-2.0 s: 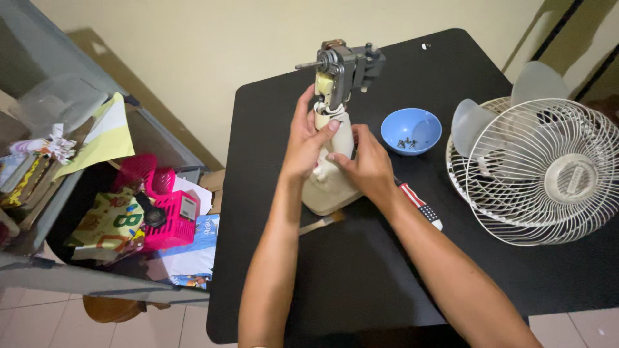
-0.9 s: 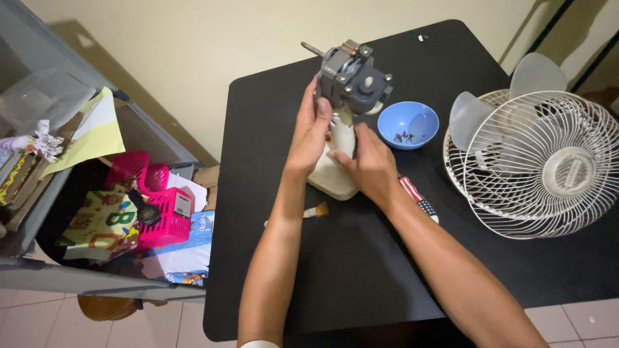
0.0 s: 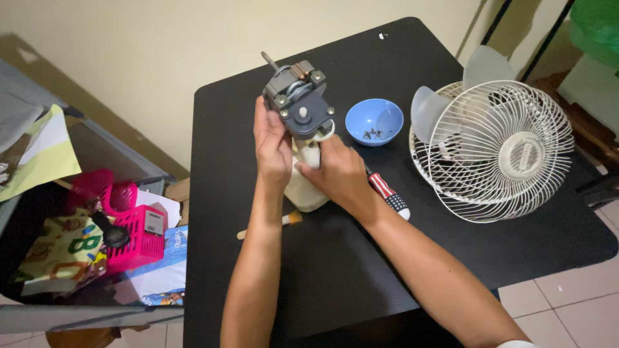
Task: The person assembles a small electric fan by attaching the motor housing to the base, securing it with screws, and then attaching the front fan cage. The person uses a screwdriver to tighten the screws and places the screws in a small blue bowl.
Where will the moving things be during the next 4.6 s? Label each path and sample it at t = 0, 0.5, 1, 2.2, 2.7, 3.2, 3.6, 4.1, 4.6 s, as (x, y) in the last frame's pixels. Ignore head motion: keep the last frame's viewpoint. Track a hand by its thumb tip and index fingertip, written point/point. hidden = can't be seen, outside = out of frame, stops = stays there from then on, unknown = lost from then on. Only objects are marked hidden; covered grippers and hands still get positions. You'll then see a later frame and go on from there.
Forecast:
white fan stand with motor: (306, 138) (304, 139) (312, 137) (306, 125) stops
front wire fan cage: (503, 151) (503, 151) (503, 151) (511, 149) (391, 208) (241, 259) (234, 250) (238, 251) (239, 253)
small wooden brush: (280, 222) (280, 222) (280, 222) (280, 222) (280, 222) (280, 222) (280, 222) (275, 213) (247, 169)
left hand: (271, 112)/(278, 87) (270, 126)/(258, 96) (288, 131)/(276, 106) (508, 193)/(445, 145) (379, 239)/(311, 207) (212, 278)/(166, 265) (196, 271)/(164, 262) (200, 266)/(171, 252) (199, 269)/(170, 252)
right hand: (300, 166)/(316, 141) (317, 172)/(330, 148) (325, 173)/(333, 146) (559, 136)/(587, 117) (433, 230)/(474, 180) (272, 268)/(289, 215) (297, 229)/(284, 209) (293, 217)/(299, 213) (257, 183)/(261, 175)

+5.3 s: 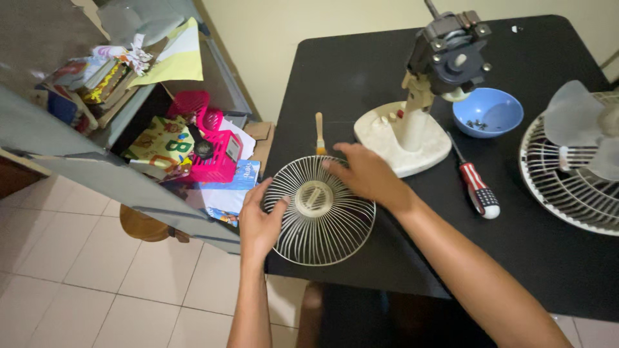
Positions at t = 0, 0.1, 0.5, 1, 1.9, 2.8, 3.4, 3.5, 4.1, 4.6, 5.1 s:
translucent fan blade: (607, 120) (607, 120) (607, 120) (607, 120) (501, 189) (324, 118) (332, 124) stops
rear fan cage with bracket: (590, 162) (590, 162) (590, 162) (590, 162) (590, 162) (590, 162) (590, 162) (590, 162) (598, 173) (557, 198) (368, 193)
left hand: (284, 198)/(269, 179) (286, 196)/(271, 177) (286, 193)/(270, 175) (559, 221)/(551, 180) (492, 236)/(462, 182) (321, 164)/(302, 139) (353, 154)/(340, 133) (401, 171)/(388, 148) outside/(568, 151) (582, 255)/(532, 181) (388, 236)/(336, 183)
right hand: (326, 166)/(338, 150) (331, 188)/(343, 158) (338, 207)/(352, 166) outside (502, 212)/(535, 178) (323, 127)/(326, 104) (359, 149)/(363, 125) (409, 164)/(417, 139) outside outside (444, 257)/(477, 210)

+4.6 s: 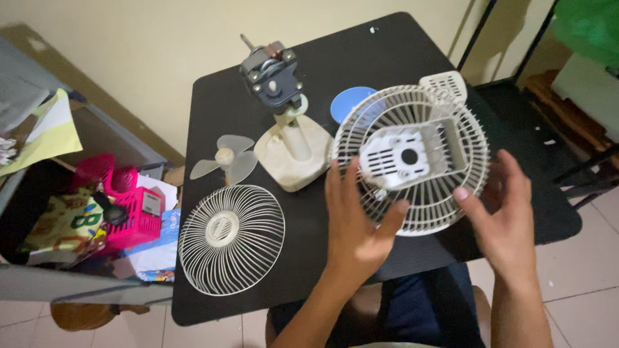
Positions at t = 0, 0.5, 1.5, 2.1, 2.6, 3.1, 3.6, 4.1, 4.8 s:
rear fan cage with bracket: (410, 159) (265, 209) (221, 204) (215, 211) stops
white vented motor cover: (444, 91) (444, 91) (444, 91) (425, 94) (404, 104) (327, 138) (269, 106) (246, 86) (225, 68)
left hand: (404, 207)/(352, 161) (261, 248)/(197, 219) (245, 215)/(200, 194) (425, 109)/(405, 97) (403, 137)/(372, 110) (319, 191)/(280, 157) (234, 107)/(214, 76) (214, 98)/(214, 64) (211, 85)/(241, 82)
right hand: (458, 190)/(496, 154) (319, 247)/(333, 196) (388, 149)/(407, 118) (415, 112)/(452, 77) (391, 144)/(440, 90) (330, 201)/(388, 122) (280, 162)/(317, 84) (260, 140)/(289, 58) (247, 117)/(261, 32)

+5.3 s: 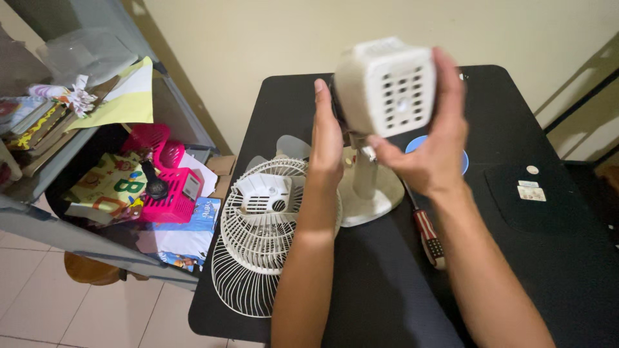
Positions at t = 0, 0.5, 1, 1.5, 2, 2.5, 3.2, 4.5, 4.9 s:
white vented motor cover: (385, 89) (418, 88) (382, 98) (363, 103) (383, 98) (420, 83) (393, 103) (368, 103) (366, 106)
left hand: (318, 85)/(350, 84) (334, 91)/(343, 89) (327, 98)/(343, 90) (321, 97)/(344, 97) (315, 91)/(331, 84) (438, 175)/(376, 71) (332, 105)/(301, 80) (345, 97)/(327, 70) (353, 101)/(332, 77)
right hand: (373, 140)/(438, 62) (412, 147)/(478, 49) (376, 161)/(426, 65) (350, 159)/(401, 76) (367, 160)/(430, 65) (426, 155)/(478, 85) (377, 167)/(433, 76) (354, 156)/(401, 85) (354, 162)/(400, 94)

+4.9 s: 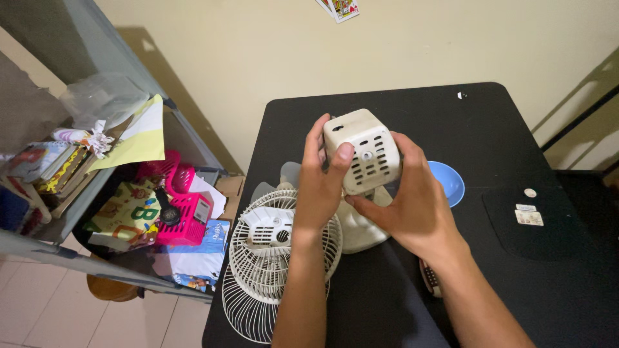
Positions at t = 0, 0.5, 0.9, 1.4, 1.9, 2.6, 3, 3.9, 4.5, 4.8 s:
left hand: (348, 146)/(329, 117) (348, 147)/(329, 117) (351, 146)/(327, 116) (348, 144)/(330, 116) (343, 143)/(332, 117) (346, 145)/(333, 117) (342, 144)/(331, 118) (348, 152)/(333, 119) (362, 164)/(336, 118) (367, 168)/(335, 117)
right hand: (352, 201)/(395, 136) (348, 202)/(395, 130) (350, 199)/(396, 128) (351, 198)/(395, 121) (356, 199)/(396, 123) (362, 198)/(397, 121) stops

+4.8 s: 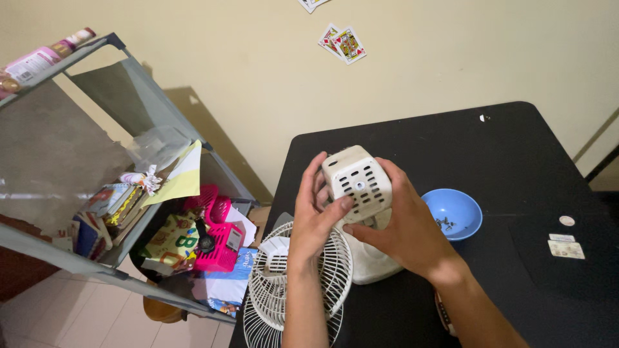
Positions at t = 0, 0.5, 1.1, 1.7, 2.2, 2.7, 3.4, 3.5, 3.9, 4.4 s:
small screw: hidden hidden hidden hidden hidden hidden (430, 179) (411, 184) (365, 183) (365, 183)
right hand: (346, 231)/(380, 159) (457, 196)/(461, 167) (466, 212)/(461, 205) (452, 219)/(452, 217) (448, 218)/(452, 215) (451, 221)/(449, 219) (441, 187)/(437, 177) (422, 192)/(418, 180) (378, 192)/(374, 181) (376, 188)/(371, 180)

